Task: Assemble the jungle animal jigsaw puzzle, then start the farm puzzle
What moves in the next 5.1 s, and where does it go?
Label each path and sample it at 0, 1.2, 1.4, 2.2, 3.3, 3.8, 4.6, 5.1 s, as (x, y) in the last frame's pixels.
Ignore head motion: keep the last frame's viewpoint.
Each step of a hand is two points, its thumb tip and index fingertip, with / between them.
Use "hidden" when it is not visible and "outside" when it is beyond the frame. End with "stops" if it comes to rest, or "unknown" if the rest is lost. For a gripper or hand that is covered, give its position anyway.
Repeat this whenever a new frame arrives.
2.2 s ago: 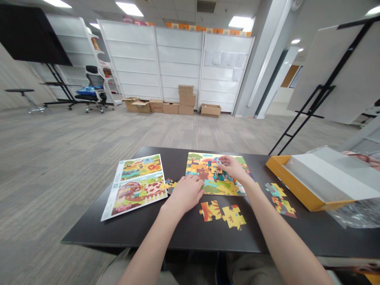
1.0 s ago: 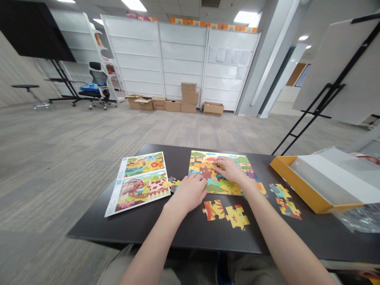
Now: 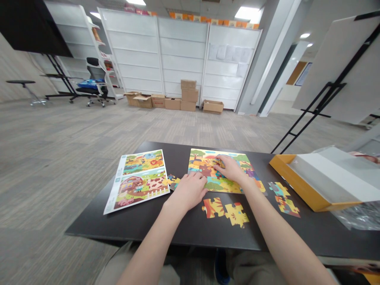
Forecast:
teal and yellow jigsaw piece with gray hippo: (279, 189) (279, 189) (279, 189) hidden (277, 184) (265, 184) (229, 196) (232, 204)
yellow jigsaw piece with blue figure and teal corner: (173, 181) (173, 181) (174, 182) (176, 183) (193, 197) (194, 208) (195, 217) (195, 217)
left hand: (207, 190)/(205, 185) (201, 183)/(204, 181) (186, 173)/(190, 171) (176, 189)/(178, 172) (190, 206)/(195, 188) (189, 220)/(196, 197) (223, 208)/(219, 187) (225, 212)/(222, 193)
right hand: (214, 166)/(214, 159) (215, 166)/(215, 164) (215, 166)/(215, 164) (248, 154)/(247, 151) (273, 186)/(277, 178) (264, 177)/(265, 173) (230, 184)/(224, 178) (234, 194)/(233, 189)

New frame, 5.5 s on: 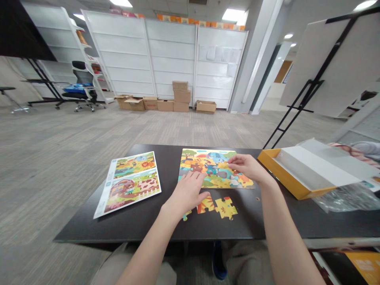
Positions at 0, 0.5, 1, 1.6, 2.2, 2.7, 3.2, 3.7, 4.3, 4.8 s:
teal and yellow jigsaw piece with gray hippo: (224, 172) (219, 165) (215, 167) (199, 169) (194, 172) hidden hidden hidden hidden hidden
left hand: (209, 193)/(207, 176) (207, 191)/(206, 186) (202, 187)/(202, 185) (184, 184)/(184, 182) (190, 183)/(188, 177) (200, 183)/(198, 172) (201, 183)/(198, 172) (201, 192)/(199, 191) (201, 188)/(200, 190) (200, 186)/(198, 189)
right hand: (225, 167)/(228, 165) (221, 158)/(222, 157) (217, 161)/(218, 159) (202, 163)/(204, 163) (199, 169)/(197, 168) (198, 172)/(196, 171) (210, 161)/(209, 161) (265, 182)/(268, 181) (269, 199)/(271, 192) (270, 199)/(281, 199)

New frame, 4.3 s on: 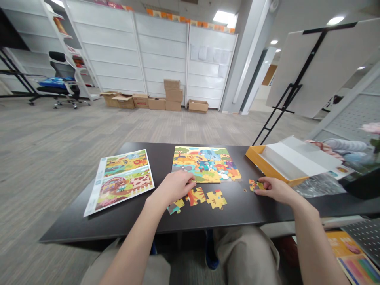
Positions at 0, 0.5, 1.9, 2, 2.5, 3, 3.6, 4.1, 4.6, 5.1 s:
orange and green jigsaw edge piece: (256, 186) (261, 186) (213, 153) (220, 152) (227, 160) (227, 161) stops
left hand: (194, 183)/(193, 185) (193, 181)/(191, 184) (197, 170)/(200, 165) (200, 176)/(201, 170) (199, 182)/(197, 179) stops
right hand: (255, 190)/(257, 184) (256, 190)/(265, 190) (213, 155)/(215, 151) (221, 152)/(222, 150) (228, 161)/(228, 159) (228, 164)/(229, 160) (229, 167)/(228, 163) (228, 166)/(225, 162) stops

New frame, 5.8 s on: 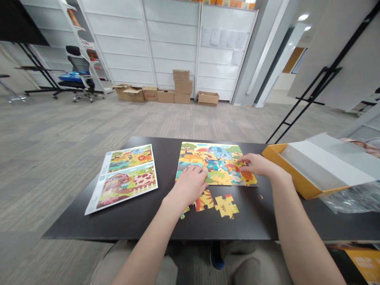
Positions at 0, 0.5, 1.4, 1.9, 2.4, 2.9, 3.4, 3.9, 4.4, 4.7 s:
yellow jigsaw piece with red leaf pattern: (204, 201) (204, 201) (203, 199) (208, 195) (234, 171) (235, 177) (239, 178) stops
left hand: (207, 184)/(205, 180) (207, 184)/(206, 179) (203, 212)/(196, 196) (199, 198)/(207, 188) (213, 179)/(217, 174) (224, 185)/(226, 179) (237, 188)/(233, 175) (240, 187)/(235, 179) (238, 185)/(235, 179) (236, 185)/(233, 178)
right hand: (241, 169)/(237, 163) (243, 172)/(240, 163) (233, 170)/(231, 171) (221, 178)/(218, 174) (230, 172)/(226, 164) (236, 174)/(234, 168) (242, 173)/(241, 169) (250, 189)/(246, 176) (251, 185)/(246, 175) (251, 185)/(247, 175)

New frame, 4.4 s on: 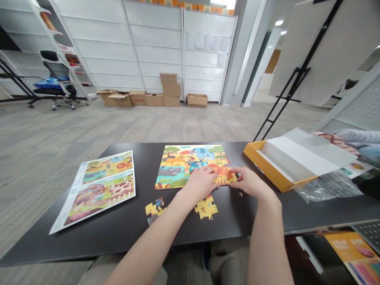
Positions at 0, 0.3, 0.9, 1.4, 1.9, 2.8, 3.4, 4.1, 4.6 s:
yellow jigsaw piece with blue figure and teal corner: (155, 209) (155, 209) (155, 209) (159, 214) (168, 203) (194, 165) stops
left hand: (219, 185)/(217, 179) (217, 185)/(215, 178) (204, 179)/(204, 173) (151, 227)/(157, 205) (158, 215)/(174, 188) (184, 183)/(181, 176) (187, 181)/(188, 170) (201, 200)/(195, 188) (198, 219)/(203, 198)
right hand: (232, 184)/(228, 174) (232, 183)/(229, 174) (231, 182)/(231, 172) (228, 163)/(228, 163) (201, 168)/(202, 171) (191, 164)/(193, 160) (193, 167)/(192, 163) (197, 160)/(197, 156) (208, 159)/(208, 160)

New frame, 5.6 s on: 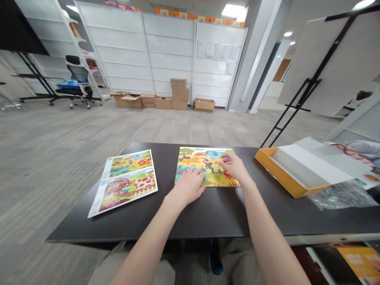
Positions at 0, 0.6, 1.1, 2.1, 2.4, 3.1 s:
yellow cardboard box with white-lined lid: (294, 169) (294, 169) (294, 169) (294, 169) (294, 169) (301, 168)
left hand: (205, 185)/(204, 180) (205, 186)/(204, 181) (205, 186)/(204, 181) (202, 184)/(203, 181) (203, 186)/(204, 182) (194, 184)/(196, 182)
right hand: (219, 163)/(220, 160) (219, 164)/(220, 161) (216, 170)/(216, 166) (364, 197)/(368, 200) (367, 191)/(371, 195) (330, 176)/(338, 178)

